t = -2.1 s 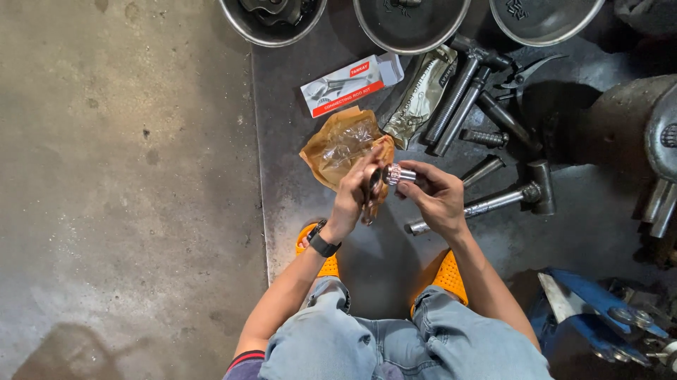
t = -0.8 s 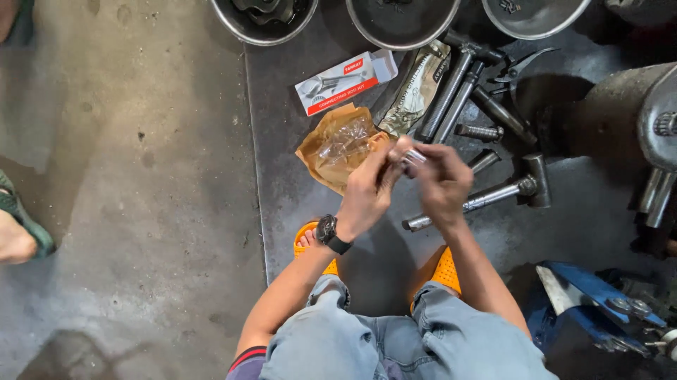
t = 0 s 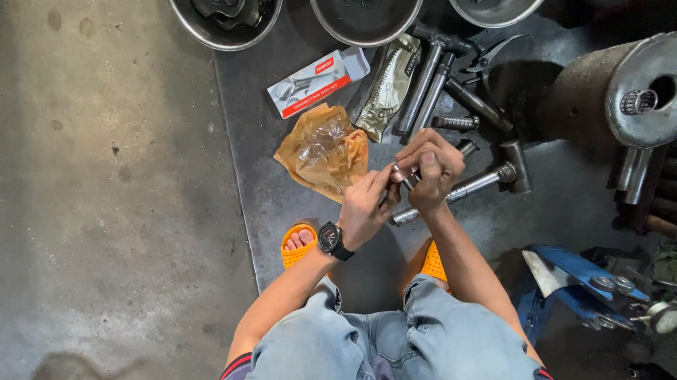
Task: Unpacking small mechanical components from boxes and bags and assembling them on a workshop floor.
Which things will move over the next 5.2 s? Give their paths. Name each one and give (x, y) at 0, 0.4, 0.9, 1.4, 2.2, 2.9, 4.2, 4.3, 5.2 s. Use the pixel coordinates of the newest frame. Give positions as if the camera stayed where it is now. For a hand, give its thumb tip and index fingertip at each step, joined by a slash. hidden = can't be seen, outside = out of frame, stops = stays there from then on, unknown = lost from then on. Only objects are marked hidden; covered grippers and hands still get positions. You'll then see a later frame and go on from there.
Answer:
copper-coloured connecting rod: (387, 190) (364, 180) (350, 189) (349, 212) (339, 197) (466, 146) outside stops
copper needle bearing: (400, 171) (392, 162) (377, 179) (372, 203) (347, 184) (484, 164) (637, 76) stops
steel crank pin: (410, 179) (400, 168) (387, 178) (387, 199) outside (659, 120) stops
left hand: (393, 183)/(394, 165) (365, 179)/(371, 175) (363, 187)/(368, 193) (361, 206)/(358, 223) (335, 187)/(351, 183) (480, 185)/(480, 179) (583, 76)/(608, 70) (499, 76)/(519, 67) (302, 90)/(295, 62)
right hand: (428, 150)/(397, 168) (381, 172)/(381, 141) (376, 188)/(376, 157) (387, 215)/(373, 197) (663, 122)/outside (530, 184)/(548, 172) (475, 213)/(471, 211) (461, 200)/(456, 199) (388, 96)/(407, 73)

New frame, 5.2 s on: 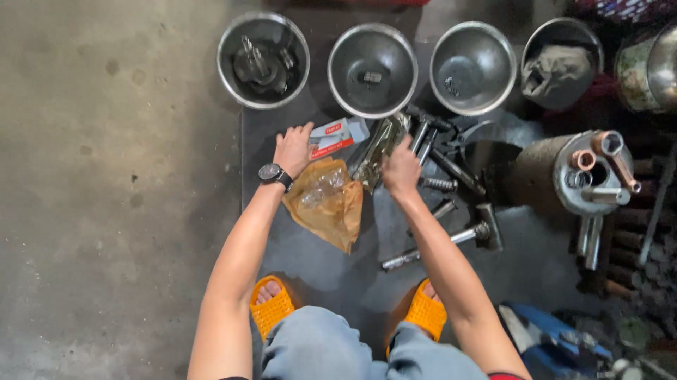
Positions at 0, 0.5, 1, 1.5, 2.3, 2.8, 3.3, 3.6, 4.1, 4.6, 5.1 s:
brown wrapping paper with clear plastic: (326, 201) (327, 198) (333, 202) (378, 189) (385, 167) (387, 174) (355, 177) (350, 220) (361, 246) (356, 214) (364, 226)
silver foil bag: (381, 150) (338, 213) (339, 203) (348, 193) (453, 147) (441, 158) (399, 166) (425, 222) hidden hidden hidden
left hand: (315, 149)/(312, 127) (307, 199)/(293, 181) (342, 223)/(323, 209) (345, 198)/(339, 194) (374, 192)/(366, 183) (387, 224)/(373, 166) (338, 219)/(343, 201) (355, 266)/(331, 243) (368, 263)/(365, 258) (332, 212)/(350, 195) (360, 229)/(357, 216)
right hand: (388, 160)/(405, 144) (346, 222)/(356, 219) (345, 220)/(353, 216) (382, 189)/(388, 176) (388, 168)/(392, 162) (382, 177)/(386, 169) (377, 204)/(397, 181) (357, 221)/(353, 206) (377, 253)/(358, 232) (356, 235)/(357, 195) (361, 241)/(366, 204)

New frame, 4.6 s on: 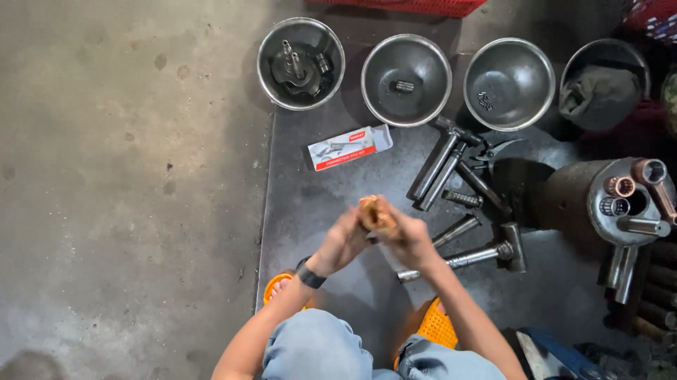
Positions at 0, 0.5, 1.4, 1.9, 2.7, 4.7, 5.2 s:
brown wrapping paper with clear plastic: (374, 215) (383, 227) (417, 197) (412, 207) (403, 226) hidden hidden
red and white cardboard box: (347, 148) (347, 148) (374, 215) (373, 216) (372, 231) hidden hidden
left hand: (353, 210)/(371, 196) (379, 230)/(377, 217) (386, 222)/(384, 191) (387, 225)/(392, 189) (390, 237)/(395, 205) unknown
right hand: (374, 236)/(379, 196) (379, 242)/(386, 206) (418, 204)/(438, 192) (406, 213)/(416, 198) (377, 244)/(392, 213) outside outside

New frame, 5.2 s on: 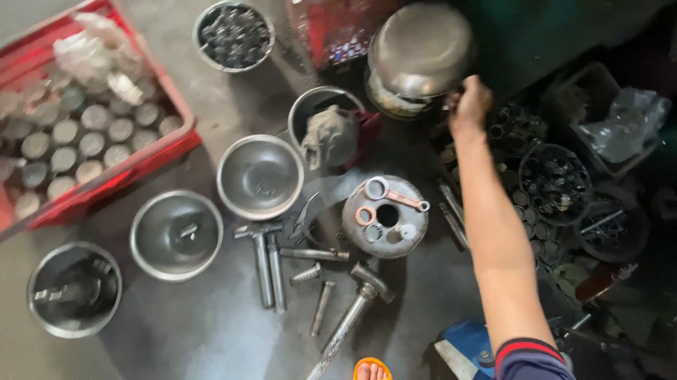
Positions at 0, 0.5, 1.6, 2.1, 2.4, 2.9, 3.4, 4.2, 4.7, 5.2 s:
copper needle bearing: (365, 215) (365, 215) (365, 215) (358, 215) (271, 241) (178, 365) (222, 351) (172, 319) (160, 322) (173, 317)
steel bearing cage: (373, 233) (373, 233) (373, 233) (373, 233) (373, 233) (238, 300) (240, 292) (240, 292) hidden hidden
shallow steel dish: (422, 50) (233, 302) (216, 307) stops
dark metal pliers: (301, 220) (301, 220) (301, 220) (301, 220) (301, 220) (301, 220) (298, 220) (187, 301) (186, 313) (204, 310)
right hand: (463, 79)/(459, 85) (278, 344)/(269, 341) (333, 344)/(335, 353) (360, 324)/(358, 326) (363, 253)/(371, 239) (241, 306)/(244, 313) (310, 238)/(308, 227) (187, 316)/(190, 318) (190, 318)/(194, 312) (209, 317)/(218, 308)

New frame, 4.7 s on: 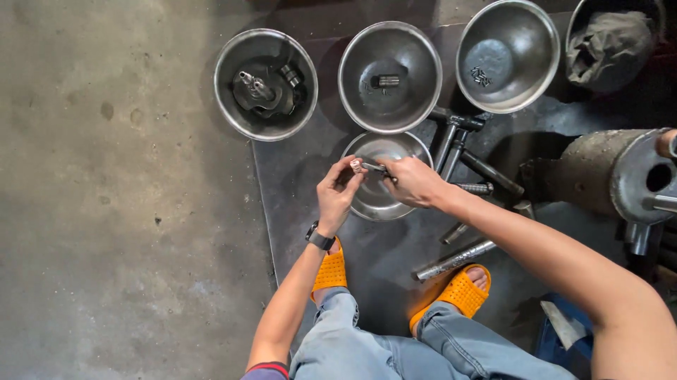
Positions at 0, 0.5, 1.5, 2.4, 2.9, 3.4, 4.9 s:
copper needle bearing: (358, 166) (370, 167) (374, 172) (375, 176) (375, 172) (372, 177) (365, 167)
dark metal pliers: (381, 170) (393, 175) (397, 181) (400, 183) (398, 176) (395, 179) (405, 178)
left hand: (362, 174)/(354, 156) (372, 173)/(368, 155) (371, 175)/(377, 163) (376, 172)/(380, 171) (375, 169)/(380, 169) (370, 173)/(378, 166) (370, 162)/(373, 167)
right hand: (383, 176)/(382, 172) (395, 184)/(401, 179) (400, 191)/(402, 182) (407, 194)/(414, 189) (403, 184)/(410, 183) (397, 186)/(407, 188) (413, 189)/(417, 185)

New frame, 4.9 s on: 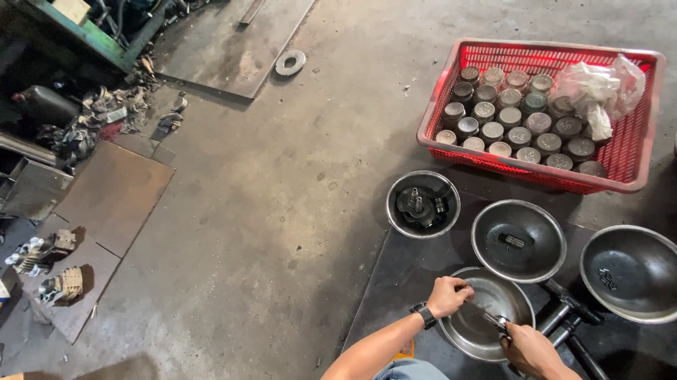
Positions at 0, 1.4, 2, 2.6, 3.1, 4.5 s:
copper needle bearing: (465, 289) (477, 299) stops
dark metal pliers: (499, 324) (498, 315) (498, 310) (498, 312) (501, 318) (499, 318)
left hand: (471, 290)/(472, 296) (478, 300)/(481, 297) stops
right hand: (504, 339)/(509, 340) (503, 329)/(505, 325) (506, 327)/(509, 323) (507, 329)/(510, 323) (502, 329)/(501, 320) (501, 331)/(501, 322)

